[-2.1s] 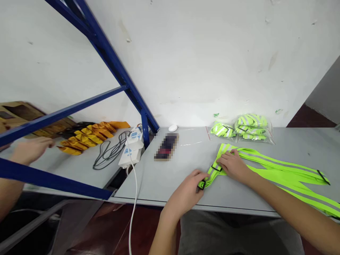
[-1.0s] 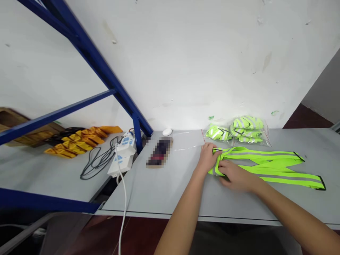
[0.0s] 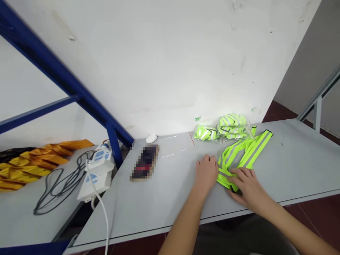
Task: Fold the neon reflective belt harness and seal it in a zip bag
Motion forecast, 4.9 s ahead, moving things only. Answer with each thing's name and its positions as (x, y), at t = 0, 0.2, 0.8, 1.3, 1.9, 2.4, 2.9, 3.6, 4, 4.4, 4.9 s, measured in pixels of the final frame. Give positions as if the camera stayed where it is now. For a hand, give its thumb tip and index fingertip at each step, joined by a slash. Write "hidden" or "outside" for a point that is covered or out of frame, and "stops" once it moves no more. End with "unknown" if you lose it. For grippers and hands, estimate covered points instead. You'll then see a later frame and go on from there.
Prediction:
neon reflective belt harness: (240, 157) (246, 157) (261, 153) (263, 152) (263, 152) (260, 155) (258, 159) (261, 157) (260, 152) (254, 145) (254, 146)
left hand: (215, 162)/(214, 162) (223, 171)/(227, 169) (244, 176)/(248, 169) (247, 165)/(246, 170) (257, 168)/(254, 164) (254, 158)/(247, 155) (249, 152)/(241, 151) (254, 167)/(251, 152) (245, 154)/(242, 150) (244, 150)/(239, 147) (245, 153)/(240, 147)
right hand: (230, 188)/(227, 181) (245, 188)/(240, 178) (268, 180)/(260, 170) (256, 177)/(254, 167) (262, 169)/(257, 163) (252, 176)/(252, 156) (250, 159)/(255, 159) (258, 148)/(254, 148) (261, 148)/(260, 146) (256, 155)/(247, 152) (255, 158)/(246, 156)

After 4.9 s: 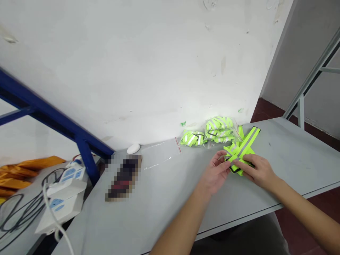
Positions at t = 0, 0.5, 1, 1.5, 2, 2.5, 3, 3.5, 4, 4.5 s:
neon reflective belt harness: (240, 152) (240, 152) (241, 152) (234, 166) (232, 166) (232, 164) (230, 168) (248, 161) (232, 154) (222, 184)
left hand: (230, 162)/(226, 155) (228, 162)/(225, 147) (230, 162)/(230, 153) (229, 159)/(228, 143) (230, 160)/(220, 139) (225, 156)/(219, 143) (216, 156)/(210, 141) (244, 196)/(234, 145) (205, 154)/(205, 155) (172, 179)/(181, 174)
right hand: (242, 165)/(234, 162) (239, 168)/(232, 170) (234, 167)/(231, 157) (237, 156)/(233, 152) (241, 159)/(237, 156) (235, 165)/(236, 152) (227, 162)/(224, 152) (245, 147)/(238, 142) (261, 152)/(246, 149) (253, 191)/(243, 194)

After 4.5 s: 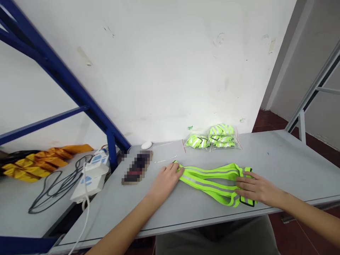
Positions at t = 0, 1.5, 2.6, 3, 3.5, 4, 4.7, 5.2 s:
neon reflective belt harness: (218, 182) (200, 171) (201, 171) (201, 173) (203, 174) (202, 171) (201, 172) (200, 175)
left hand: (175, 173)/(183, 170) (224, 193)/(224, 172) (203, 189)/(204, 183) (207, 190)/(209, 190) (201, 189)/(206, 188) (212, 200)/(213, 181) (208, 204)/(208, 175) (199, 171)/(205, 170)

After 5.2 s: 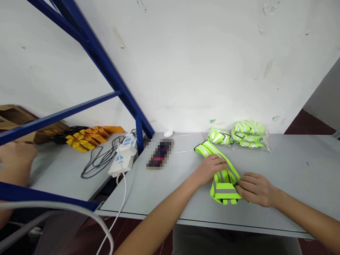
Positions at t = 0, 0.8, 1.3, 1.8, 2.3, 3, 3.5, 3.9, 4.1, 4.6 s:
neon reflective belt harness: (223, 174) (218, 168) (225, 171) (229, 173) (233, 172) (236, 171) (230, 164) (235, 163) (236, 167) (249, 176)
left hand: (221, 168)/(228, 169) (199, 164)/(208, 149) (208, 167)/(220, 160) (209, 168)/(219, 158) (208, 166)/(220, 156) (221, 171)/(233, 161) (258, 192)/(255, 171) (251, 179)/(252, 174) (218, 156)/(212, 156) (207, 151)/(202, 159)
right hand: (239, 191)/(237, 191) (240, 179)/(230, 176) (249, 185)/(239, 173) (258, 186)/(255, 180) (267, 185)/(257, 183) (268, 183)/(259, 181) (263, 187)/(265, 173) (268, 184)/(272, 168) (285, 163)/(285, 163) (317, 178)/(335, 155)

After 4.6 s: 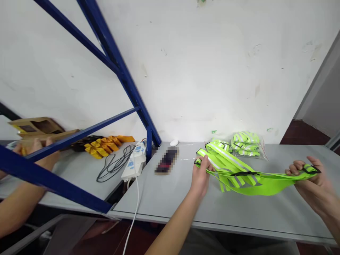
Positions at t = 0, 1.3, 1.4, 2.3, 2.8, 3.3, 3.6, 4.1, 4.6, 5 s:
neon reflective belt harness: (242, 176) (235, 169) (244, 175) (241, 178) (245, 185) (251, 191) (243, 171) (265, 170) (258, 165) (253, 168)
left hand: (208, 155)/(204, 163) (281, 177)/(275, 169) (327, 224)/(324, 209) (225, 178)/(222, 172) (246, 187)/(244, 171) (283, 173)/(276, 170) (283, 160)/(284, 152) (289, 146)/(287, 142) (307, 179)/(307, 171) (297, 197)/(306, 188)
right hand: (297, 177)/(310, 158) (265, 175)/(257, 158) (272, 171)/(265, 160) (269, 176)/(270, 176) (277, 175)/(280, 181) (284, 181)/(290, 185) (288, 183)/(292, 174) (307, 192)/(317, 185) (328, 217)/(329, 210) (311, 179)/(311, 183)

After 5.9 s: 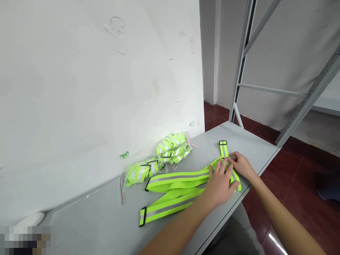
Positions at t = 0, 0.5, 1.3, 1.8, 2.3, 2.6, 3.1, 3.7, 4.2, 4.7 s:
neon reflective belt harness: (191, 187) (193, 187) (183, 189) (183, 189) (188, 185) (190, 181) (200, 184) (188, 194) (168, 194) (178, 194)
left hand: (237, 182)/(232, 164) (241, 194)/(239, 175) (218, 166)/(222, 168) (215, 165)/(214, 158) (212, 166)/(213, 164) (217, 166)/(209, 160) (172, 204)/(164, 197) (191, 229)/(182, 202) (188, 210)/(185, 187) (191, 213)/(193, 191)
right hand: (227, 157)/(229, 156) (216, 145)/(222, 146) (229, 174)/(221, 174) (226, 176)/(226, 176) (221, 174)/(222, 167) (221, 164)/(219, 159) (220, 163)/(216, 156) (205, 168)/(198, 157) (194, 191)/(194, 178) unknown

